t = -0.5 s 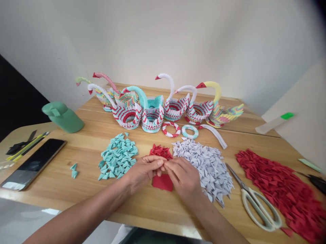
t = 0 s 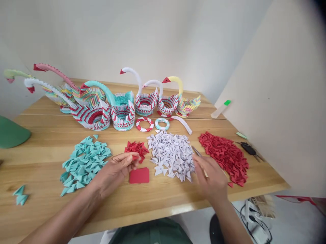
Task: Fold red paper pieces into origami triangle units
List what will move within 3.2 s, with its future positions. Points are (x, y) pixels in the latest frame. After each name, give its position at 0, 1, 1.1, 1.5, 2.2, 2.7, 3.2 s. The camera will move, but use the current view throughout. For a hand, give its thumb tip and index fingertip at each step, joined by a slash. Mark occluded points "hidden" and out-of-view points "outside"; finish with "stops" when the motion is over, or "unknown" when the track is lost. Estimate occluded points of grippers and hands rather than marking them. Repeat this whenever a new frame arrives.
cream-handled scissors: (201, 161) (168, 179) (166, 181) (164, 182) (164, 181) (162, 182) (161, 181)
small red paper piece: (139, 159) (132, 159) (132, 159) (132, 159) (130, 157) stops
left hand: (134, 157)/(138, 155) (131, 155)/(138, 157) (131, 154)/(137, 156) (130, 154)/(138, 155) (127, 152)/(133, 154) stops
right hand: (197, 165)/(191, 156) (170, 185)/(162, 176) (167, 186)/(158, 179) (165, 186)/(156, 180) (164, 184)/(158, 176) stops

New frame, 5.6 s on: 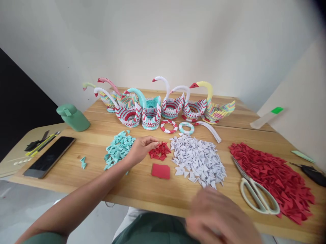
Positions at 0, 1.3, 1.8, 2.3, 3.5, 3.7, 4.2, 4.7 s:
small red paper piece: (158, 145) (161, 152) (165, 149) stops
left hand: (159, 143)/(160, 144) (160, 147)/(159, 150) (161, 147)/(162, 152) (163, 150)/(165, 152) (164, 152)/(164, 154) (164, 152)/(164, 155) stops

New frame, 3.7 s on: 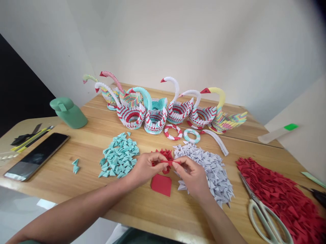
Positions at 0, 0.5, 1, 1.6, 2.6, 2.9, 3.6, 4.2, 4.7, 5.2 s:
small red paper piece: (169, 163) (170, 162) (170, 161) (168, 161) (167, 159) (169, 163) (168, 167) (165, 155) (166, 162) (168, 164)
left hand: (169, 164)/(168, 167) (169, 164)/(167, 169) (170, 164)/(167, 168) (171, 164)/(167, 167) (168, 157)/(163, 165) (171, 163)/(165, 170) (169, 168)/(162, 174) (162, 153)/(158, 160) (165, 159)/(160, 164) (164, 165)/(164, 172)
right hand: (174, 163)/(173, 166) (171, 164)/(170, 162) (172, 163)/(173, 167) (174, 162)/(174, 167) (193, 191)/(191, 202) unknown

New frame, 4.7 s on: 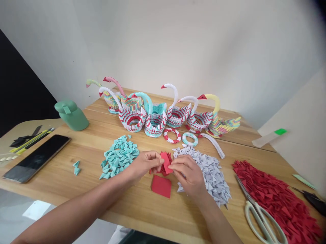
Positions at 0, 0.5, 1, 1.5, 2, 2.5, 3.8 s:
small red paper piece: (166, 163) (169, 165) (169, 164) (169, 165) (169, 167) (170, 169) (169, 158)
left hand: (166, 160)/(161, 165) (165, 166)/(164, 173) (172, 167)/(169, 169) (166, 167)/(167, 172) (169, 171)/(166, 176) (167, 170)/(163, 177) (167, 157)/(164, 160)
right hand: (174, 166)/(167, 167) (174, 166)/(171, 167) (174, 166)/(170, 164) (172, 166)/(169, 164) (173, 166)/(171, 167) (174, 164)/(171, 168) (175, 164)/(172, 157)

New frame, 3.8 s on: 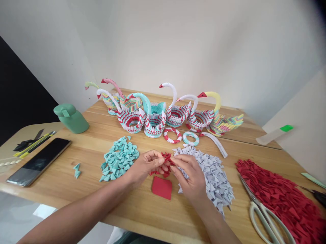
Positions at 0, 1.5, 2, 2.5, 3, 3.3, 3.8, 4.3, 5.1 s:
small red paper piece: (168, 159) (165, 160) (167, 162) (167, 161) (169, 162) (168, 164) (162, 168) (163, 166) (165, 169)
left hand: (165, 159)/(163, 161) (167, 160)/(164, 167) (169, 163)/(167, 173) (171, 166)/(169, 171) (169, 167)/(164, 168) (168, 164)/(165, 165) (165, 162)/(163, 167) (166, 161)/(164, 166) (169, 165)/(165, 169)
right hand: (175, 165)/(170, 159) (172, 165)/(169, 165) (173, 162)/(173, 166) (174, 164)/(175, 159) (170, 165)/(168, 158) (171, 164)/(170, 166) (173, 167)/(166, 167) (172, 169)/(163, 169) (169, 166)/(168, 172)

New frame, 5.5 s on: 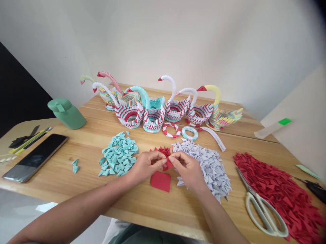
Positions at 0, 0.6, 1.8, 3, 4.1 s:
small red paper piece: (169, 163) (168, 163) (167, 155) (169, 160) (169, 166)

